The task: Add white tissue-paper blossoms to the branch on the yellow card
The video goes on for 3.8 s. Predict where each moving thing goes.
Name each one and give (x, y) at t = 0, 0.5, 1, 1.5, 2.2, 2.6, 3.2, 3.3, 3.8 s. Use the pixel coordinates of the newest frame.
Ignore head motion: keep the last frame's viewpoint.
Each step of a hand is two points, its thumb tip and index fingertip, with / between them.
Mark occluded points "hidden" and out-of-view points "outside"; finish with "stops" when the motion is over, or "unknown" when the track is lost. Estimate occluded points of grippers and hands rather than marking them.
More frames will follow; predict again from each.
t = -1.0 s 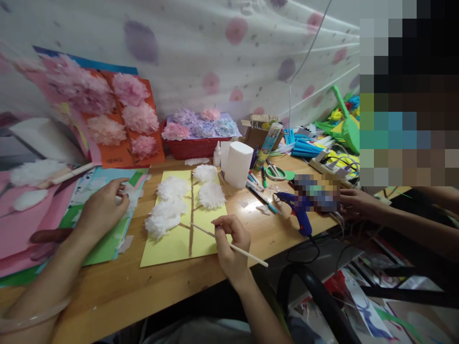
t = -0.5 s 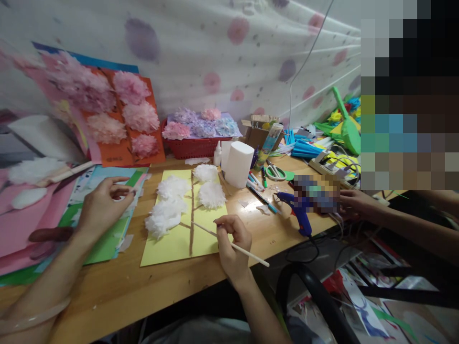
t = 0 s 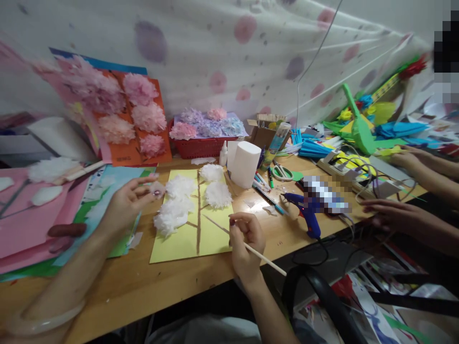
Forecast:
thin wooden stick: (246, 246) (235, 243) (234, 241) (242, 237) (235, 235) (236, 225) (212, 218) (211, 218) (215, 221)
small white tissue piece: (158, 191) (174, 209) (185, 218) (190, 221) (186, 222) (167, 212) (178, 211) stops
left hand: (163, 193)/(156, 181) (179, 208)/(176, 204) (190, 217)/(189, 207) (194, 222)/(191, 206) (188, 220)/(185, 203) (168, 212)/(163, 206) (175, 211)/(178, 208) (177, 211)/(179, 211) (176, 208)/(180, 214)
right hand: (233, 224)/(230, 221) (222, 219)/(224, 214) (221, 221)/(224, 214) (229, 217)/(231, 212) (223, 218)/(225, 213) (222, 210)/(227, 203) (201, 206)/(205, 201) (201, 205)/(205, 201) (206, 211)/(207, 202)

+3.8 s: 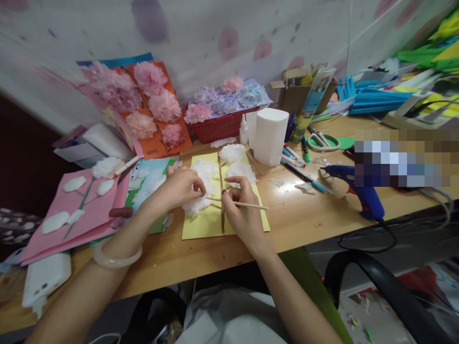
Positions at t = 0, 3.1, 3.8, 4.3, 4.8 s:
thin wooden stick: (236, 203) (457, 190) hidden hidden (454, 191)
left hand: (199, 192)/(203, 197) (171, 179)/(174, 184) (153, 178)/(156, 169) (156, 177)/(159, 172) (168, 170)/(168, 178)
right hand: (226, 193)/(226, 184) (391, 187)/(417, 183) unknown

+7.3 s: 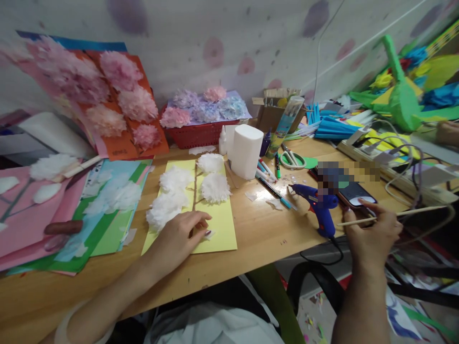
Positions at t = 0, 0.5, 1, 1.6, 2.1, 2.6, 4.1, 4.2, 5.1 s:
thin wooden stick: (391, 216) (391, 214) (392, 216) (388, 216) (388, 215) (389, 216) (433, 297) (436, 302) (227, 267)
small white tissue piece: (208, 234) (204, 225) (197, 213) (192, 217) (198, 224) (198, 240) (203, 250) (204, 251) (203, 245)
left hand: (205, 229)/(210, 222) (206, 223)/(203, 226) (203, 210)/(200, 206) (194, 215)/(188, 211) (198, 226)/(199, 217) (202, 237)/(198, 221) (206, 253)/(199, 238) (208, 253)/(199, 238) (202, 246)/(194, 232)

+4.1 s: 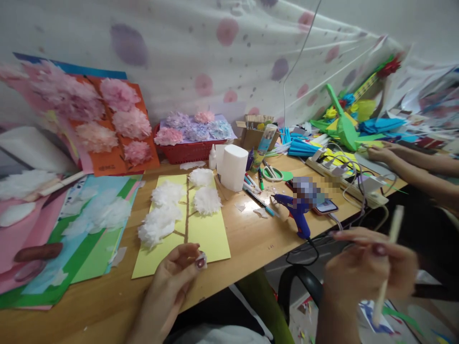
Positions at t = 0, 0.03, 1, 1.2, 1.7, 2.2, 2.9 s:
thin wooden stick: (367, 265) (369, 268) (224, 272) (224, 266) (217, 270) (225, 264) (190, 257)
small white tissue piece: (202, 259) (202, 259) (201, 254) (204, 251) (193, 266) (150, 236) (156, 232)
left hand: (206, 260)/(196, 248) (207, 260)/(196, 248) (201, 255)/(190, 244) (205, 254)/(194, 243) (191, 270)/(192, 251) (155, 240)/(142, 235) (155, 230)/(143, 226)

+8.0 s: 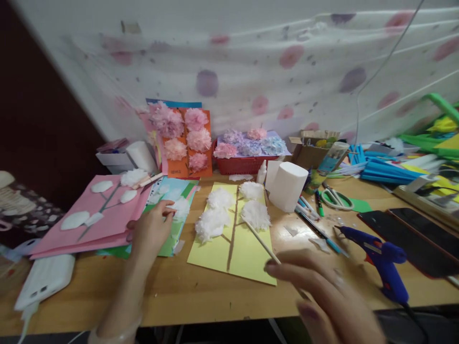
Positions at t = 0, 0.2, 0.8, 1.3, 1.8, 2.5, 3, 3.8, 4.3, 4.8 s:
thin wooden stick: (276, 261) (265, 286) (280, 284) (277, 277) (275, 280) (281, 282) (281, 282) (283, 286) (253, 268) (237, 260)
small white tissue piece: hidden hidden (208, 231) (229, 252) (226, 250) (227, 255) (227, 257) (211, 252) (209, 229) (211, 229)
left hand: (169, 212)/(175, 204) (181, 207)/(187, 196) (209, 230)/(199, 212) (232, 250)/(221, 234) (226, 240)/(221, 234) (227, 244)/(217, 234) (230, 251)/(220, 236) (214, 247)/(202, 233) (206, 228)/(205, 207) (209, 227)/(209, 206)
right hand: (297, 305)/(267, 277) (249, 267)/(242, 254) (274, 264)/(252, 269) (283, 258)/(261, 273) (277, 261)/(256, 277) (285, 261)/(265, 281) (285, 262)/(267, 283) (282, 263)/(264, 285) (240, 253)/(235, 256) (228, 249)/(224, 253)

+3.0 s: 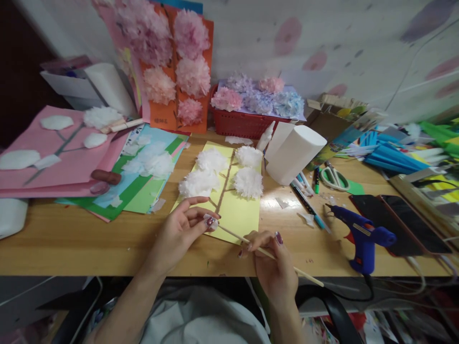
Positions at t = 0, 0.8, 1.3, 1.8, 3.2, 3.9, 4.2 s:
thin wooden stick: (268, 254) (269, 259) (239, 236) (223, 227) (242, 252) (254, 250) (253, 250)
small white tissue piece: (212, 223) (194, 216) (196, 192) (198, 191) hidden hidden hidden
left hand: (216, 218)/(207, 200) (198, 212)/(186, 195) (192, 190)/(193, 167) (195, 189)/(198, 166) (133, 193)/(135, 179) (150, 162)/(155, 147) (145, 159)/(144, 137)
right hand: (276, 235)/(251, 254) (273, 236)/(248, 255) (227, 220)/(221, 222) (214, 215)/(209, 218) (237, 224)/(221, 241) (244, 226)/(230, 242) (244, 226)/(231, 245)

